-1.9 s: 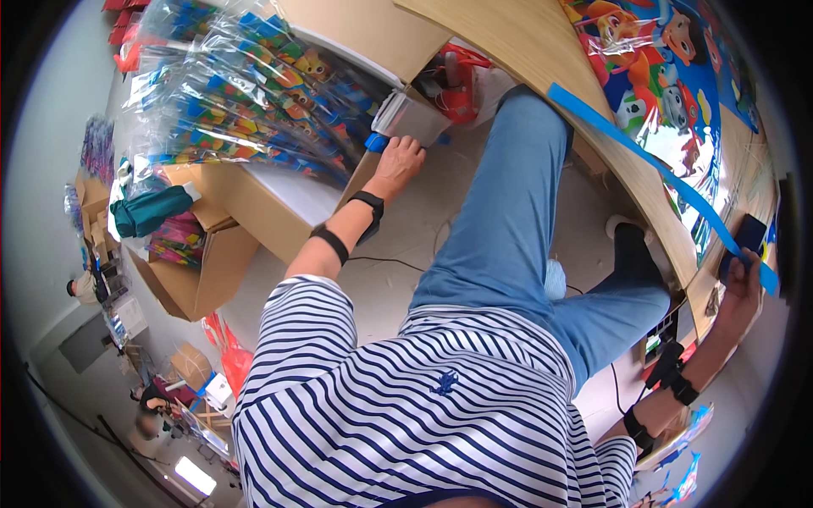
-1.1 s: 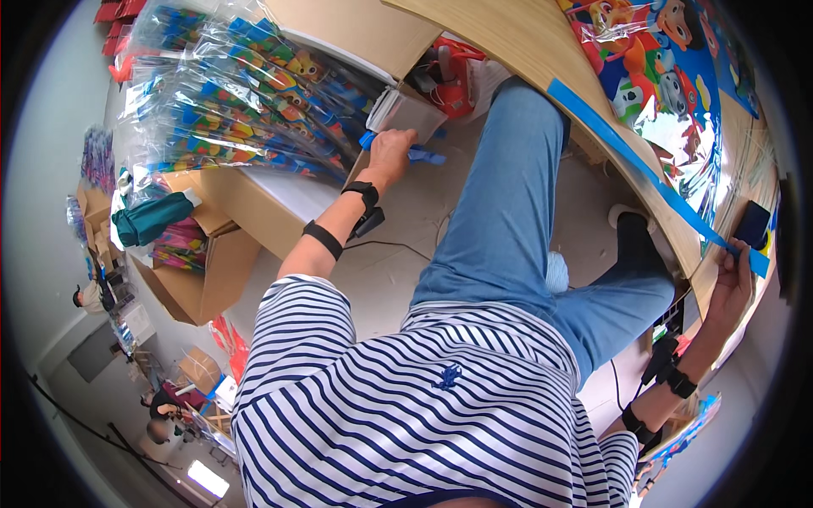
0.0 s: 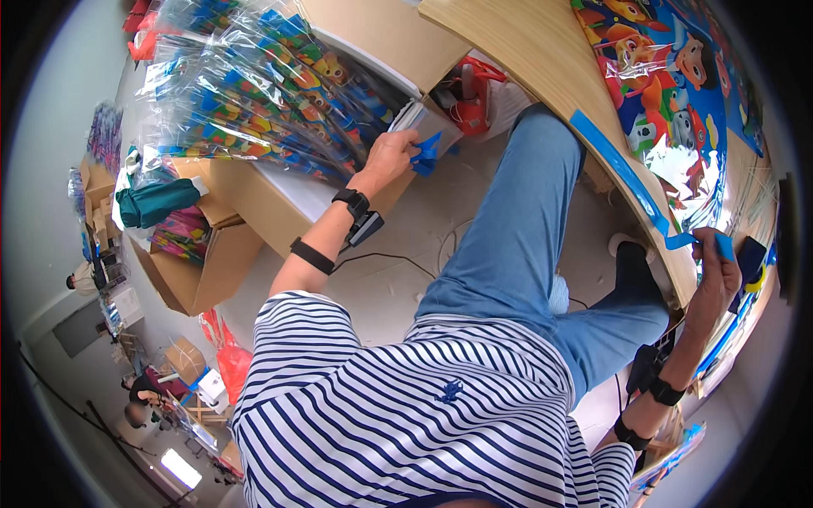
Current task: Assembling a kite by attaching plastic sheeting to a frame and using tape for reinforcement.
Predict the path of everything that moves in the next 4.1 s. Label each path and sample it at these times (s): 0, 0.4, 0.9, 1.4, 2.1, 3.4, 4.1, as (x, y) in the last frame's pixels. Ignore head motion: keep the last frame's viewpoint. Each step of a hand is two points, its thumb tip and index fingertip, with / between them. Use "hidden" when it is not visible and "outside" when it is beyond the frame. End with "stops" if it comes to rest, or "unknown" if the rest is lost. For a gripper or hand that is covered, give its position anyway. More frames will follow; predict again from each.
blue plastic ribbon: (642, 193) (635, 185) (503, 231) (481, 235) (480, 235) (488, 217) (713, 285)
blue plastic ribbon: hidden hidden hidden (429, 119) (414, 112) (463, 126) hidden
bundle of blue plastic ribbons: (423, 156) (425, 157) (422, 157) (418, 150) (413, 151) (419, 161) (441, 167)
left hand: (414, 154)/(415, 149) (417, 150)/(414, 145) (418, 154)/(418, 150) (409, 146)/(410, 139) (410, 135)/(406, 137) (414, 156)/(412, 149) (500, 117)/(506, 78)
right hand: (712, 239)/(701, 232) (662, 214)/(664, 209) (442, 154)/(453, 155) (446, 144)/(454, 148) (451, 143)/(453, 144) (481, 122)/(487, 132) (758, 207)/(752, 207)

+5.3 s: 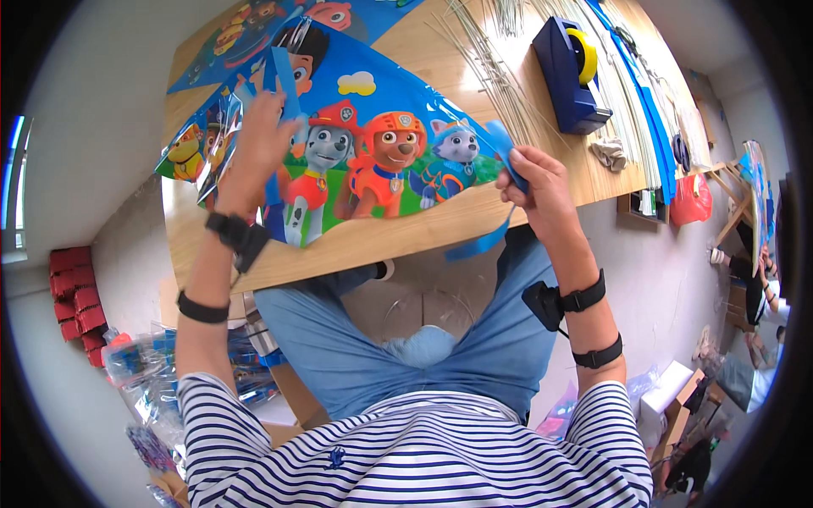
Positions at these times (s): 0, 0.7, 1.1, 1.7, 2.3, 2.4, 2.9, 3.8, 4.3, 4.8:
blue cartoon-printed kite sheet: (309, 133) (268, 119) (262, 129) stops
blue plastic ribbon: (500, 231) (477, 282) (452, 293) (435, 282) (376, 295) (384, 281) (428, 248) (438, 251) (436, 252) (431, 253)
blue plastic ribbon: (287, 89) (216, 134) stops
left hand: (293, 125)/(283, 96) (315, 140)/(302, 107) (341, 176)/(337, 130) (330, 261)/(320, 242) (376, 272)/(374, 244) (375, 269)/(377, 241) (394, 240)/(396, 213) (429, 248)/(416, 214) (427, 248)/(414, 212) (419, 249)/(408, 216)
right hand: (513, 152)/(500, 160) (484, 236)/(483, 229) (457, 230)/(446, 241) (458, 267)/(463, 266) (394, 274)/(387, 253) (391, 283)/(381, 270) (429, 258)/(426, 268) (437, 262)/(434, 271) (435, 261)/(433, 271) (596, 129)/(601, 126)

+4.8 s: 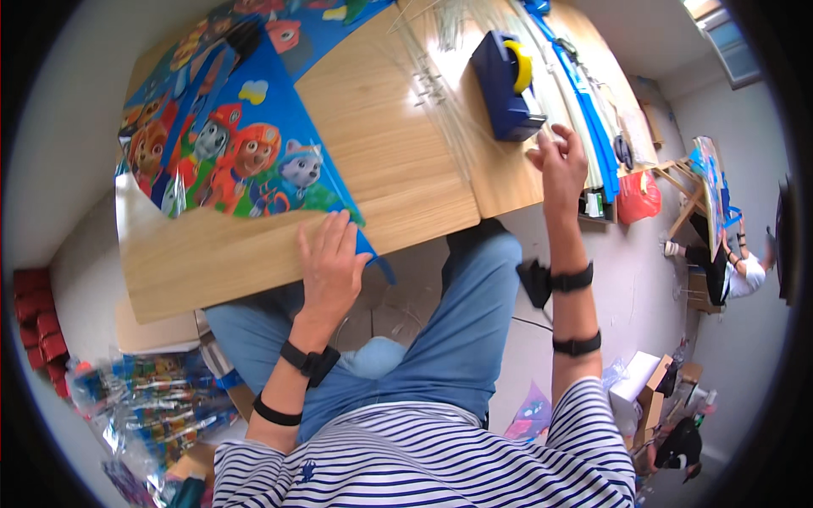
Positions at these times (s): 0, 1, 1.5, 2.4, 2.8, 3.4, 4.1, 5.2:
blue cartoon-printed kite sheet: (226, 130) (226, 130) (226, 130) (226, 130) (226, 130) (226, 130) (226, 130) (254, 137)
blue plastic ribbon: (379, 262) (365, 245) (369, 246) (354, 208) (351, 206) (351, 206) (355, 205) (459, 206)
left hand: (366, 258)/(355, 226) (364, 255)/(353, 224) (366, 254)/(353, 223) (376, 250)/(364, 223) (369, 250)/(364, 223) (370, 246)/(368, 228) (376, 248)/(371, 231) (251, 198)/(236, 168)
right hand: (539, 136)/(545, 133) (540, 143)/(533, 148) (528, 131)/(531, 131) (349, 183)/(350, 186) (348, 188)/(345, 189) (349, 190)/(345, 189) (355, 189)/(363, 173) (489, 87)/(484, 82)

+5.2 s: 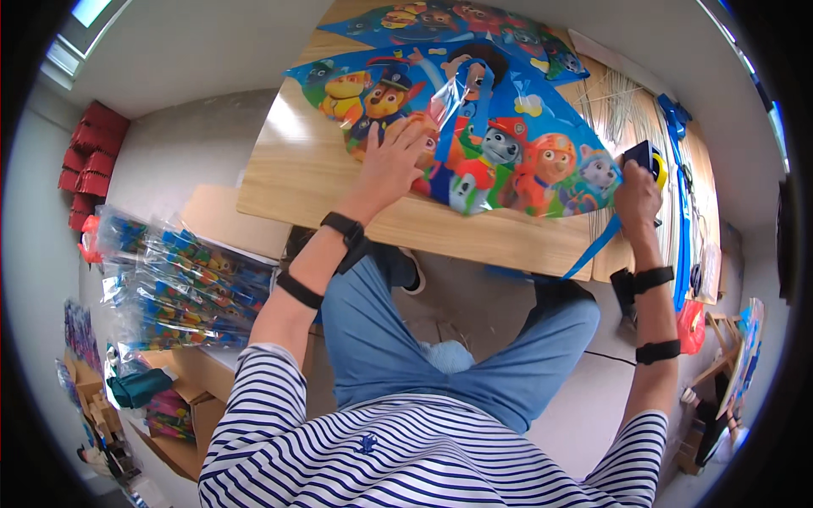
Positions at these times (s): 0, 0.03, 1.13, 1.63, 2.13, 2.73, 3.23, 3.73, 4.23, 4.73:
blue cartoon-printed kite sheet: (460, 124) (464, 124) (484, 147) (495, 133) (522, 152) stops
blue plastic ribbon: (587, 257) (589, 255) (592, 224) stops
blue plastic ribbon: (475, 108) (475, 108) (514, 115) (550, 127) (472, 237) (441, 296) (437, 302) (419, 297) (424, 265) (430, 261)
left hand: (419, 170)/(421, 139) (425, 175)/(426, 143) (464, 235)/(453, 185) (510, 199)/(497, 157) (474, 251)/(473, 252) (447, 313)/(451, 310) (438, 285)/(446, 269) (407, 258)/(406, 256) (416, 223)/(414, 214) (421, 260)/(429, 241)
right hand: (629, 181)/(627, 176) (635, 176)/(633, 170) (504, 158)/(518, 154) (558, 160)/(563, 162) (468, 280)/(472, 281) (478, 267)/(454, 273) (458, 287)/(445, 283) (451, 280)/(463, 250) (414, 281)/(406, 291) (416, 283)/(408, 285)

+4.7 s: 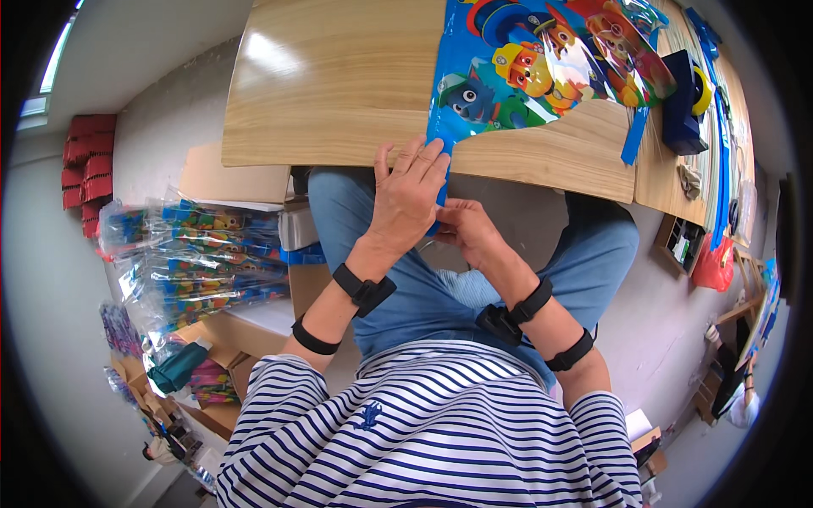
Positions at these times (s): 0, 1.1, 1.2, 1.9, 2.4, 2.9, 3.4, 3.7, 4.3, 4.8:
blue plastic ribbon: (442, 190) (441, 140) (442, 137) (444, 134) (442, 134) (440, 143) (441, 146) (441, 151) (442, 140) (442, 140)
left hand: (436, 182)/(443, 159) (445, 184)/(449, 154) (447, 184)/(451, 153) (450, 180)/(450, 152) (449, 182)/(451, 155) (456, 203)/(456, 166) (450, 206)/(452, 170) (447, 210)/(448, 174) (442, 215)/(447, 168) (437, 215)/(444, 170)
right hand: (434, 208)/(425, 211) (467, 144)/(473, 136) (462, 131)/(464, 123) (471, 129)/(465, 123) (458, 137)/(466, 125) (455, 138)/(465, 125) (455, 137)/(465, 126) (456, 136)/(465, 123) (459, 128)/(463, 120) (455, 128)/(465, 121)

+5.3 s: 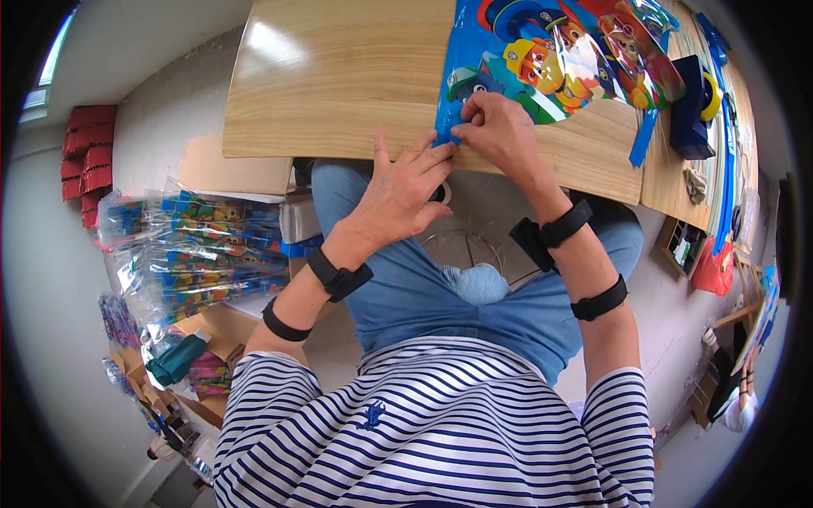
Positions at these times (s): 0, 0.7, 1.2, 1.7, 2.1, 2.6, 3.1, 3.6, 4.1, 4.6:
blue plastic ribbon: (446, 136) (441, 153) (440, 151) (441, 155) (448, 131) stops
left hand: (443, 211)/(450, 166) (431, 181)/(425, 161) (430, 193)/(423, 181) (424, 160)/(438, 149) (443, 166)/(452, 149) (446, 168)/(454, 147) (456, 173)/(459, 146) (461, 172)/(461, 146) (461, 172)/(461, 145) (462, 187)/(464, 150)

